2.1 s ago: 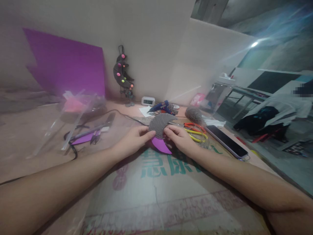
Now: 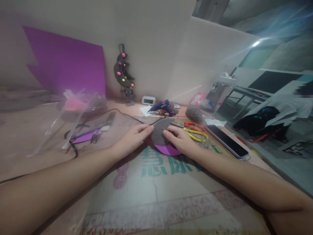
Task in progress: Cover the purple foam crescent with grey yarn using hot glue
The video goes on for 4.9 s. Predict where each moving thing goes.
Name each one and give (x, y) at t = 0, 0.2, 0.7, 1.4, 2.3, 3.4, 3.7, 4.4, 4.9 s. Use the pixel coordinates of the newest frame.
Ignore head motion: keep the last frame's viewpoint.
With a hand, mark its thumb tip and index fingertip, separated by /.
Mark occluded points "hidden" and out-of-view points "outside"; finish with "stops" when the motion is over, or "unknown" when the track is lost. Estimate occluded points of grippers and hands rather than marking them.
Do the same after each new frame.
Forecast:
purple foam crescent wrapped in grey yarn: (158, 135) (159, 135) (160, 136) (154, 132) stops
left hand: (156, 128)/(155, 137) (156, 130)/(154, 138) (157, 130)/(156, 137) (151, 123)/(151, 129) (153, 125)/(154, 128) stops
right hand: (163, 132)/(166, 139) (163, 132)/(168, 139) (165, 128)/(169, 139) (160, 136)/(162, 140) (164, 130)/(162, 138) (163, 131)/(161, 133) (166, 131)/(163, 128) (175, 128)/(167, 121) (175, 130)/(167, 125)

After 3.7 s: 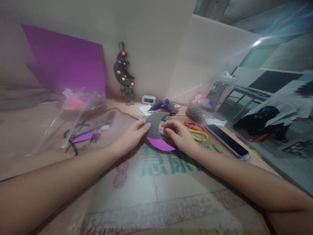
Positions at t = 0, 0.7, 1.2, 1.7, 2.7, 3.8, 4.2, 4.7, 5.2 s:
purple foam crescent wrapped in grey yarn: (154, 131) (154, 131) (154, 131) (154, 130) (147, 120) (151, 124) stops
left hand: (153, 125)/(155, 127) (153, 124)/(154, 128) (153, 125)/(154, 127) (153, 125)/(154, 128) (146, 119)/(146, 120) (150, 120)/(145, 134) (152, 121)/(147, 131) (150, 121)/(146, 131) (148, 122)/(146, 132)
right hand: (166, 130)/(163, 127) (175, 127)/(167, 120) (175, 130)/(167, 124) (174, 133)/(165, 127) (162, 131)/(165, 129) (159, 154)/(159, 146) (164, 139)/(164, 142) (177, 118)/(176, 113) (175, 122)/(173, 114)

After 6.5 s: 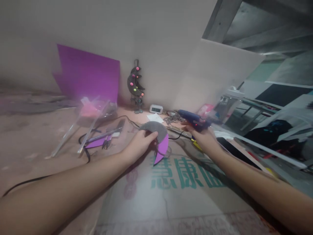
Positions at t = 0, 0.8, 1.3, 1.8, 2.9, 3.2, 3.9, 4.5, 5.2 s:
blue hot glue gun: (194, 119) (187, 152) (185, 154) (184, 154) (185, 154) (186, 153) (188, 151) (189, 149) (190, 146)
right hand: (187, 125)/(184, 124) (182, 155)/(184, 155) (180, 156)/(184, 156) (179, 157)/(183, 156) (179, 156)/(184, 156) (180, 155)/(185, 154) (182, 154)/(187, 153) (182, 152)/(188, 151) (183, 149)/(191, 150)

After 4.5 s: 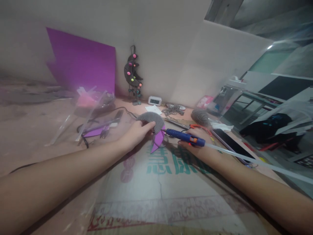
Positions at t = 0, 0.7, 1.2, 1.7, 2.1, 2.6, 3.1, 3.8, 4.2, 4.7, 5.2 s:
blue hot glue gun: (184, 136) (185, 134) (185, 129) (187, 131) (187, 131) (186, 132) (186, 132) (186, 131) (186, 131) (186, 129) (188, 108)
right hand: (179, 141)/(185, 140) (180, 138)/(187, 139) (182, 133)/(185, 134) (182, 135)/(182, 135) (182, 135)/(184, 136) (182, 136)/(183, 138) (182, 136)/(186, 137) (182, 135)/(187, 137) (182, 135)/(186, 137) (183, 132)/(184, 135) (185, 114)/(185, 115)

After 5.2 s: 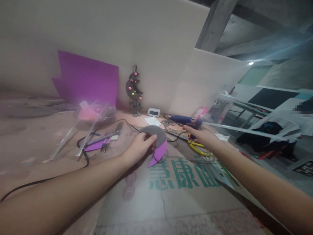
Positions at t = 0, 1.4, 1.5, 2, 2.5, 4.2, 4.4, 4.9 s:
purple foam crescent wrapped in grey yarn: (160, 138) (157, 137) (158, 137) (158, 137) (159, 140) (164, 149) (166, 149) (164, 142)
blue hot glue gun: (186, 120) (168, 118) stops
left hand: (157, 135)/(154, 142) (154, 133)/(150, 140) (154, 133)/(151, 141) (156, 134)/(154, 140) (157, 136)/(155, 145) (165, 146)/(160, 150) (170, 155)/(164, 157) (165, 148)/(166, 147)
right hand: (183, 126)/(183, 127) (173, 161)/(168, 159) (182, 159)/(177, 158) (170, 153)/(163, 138) (172, 145)/(174, 149) (171, 144)/(173, 152) (173, 142)/(174, 149) (173, 142)/(168, 140)

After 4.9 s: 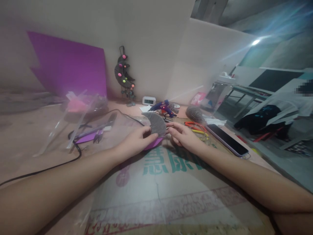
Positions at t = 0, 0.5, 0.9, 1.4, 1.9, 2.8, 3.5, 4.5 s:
left hand: (159, 135)/(161, 135) (156, 132)/(155, 136) (158, 133)/(156, 140) (160, 137)/(158, 134) (160, 139)/(160, 131) (159, 139)/(159, 132) (159, 133)/(152, 139) (156, 128)/(151, 134)
right hand: (167, 128)/(163, 128) (163, 135)/(166, 138) (165, 133)/(166, 136) (164, 133)/(167, 137) (165, 135)/(166, 139) (165, 136)/(164, 138) (166, 132)/(168, 137) (167, 132)/(167, 136)

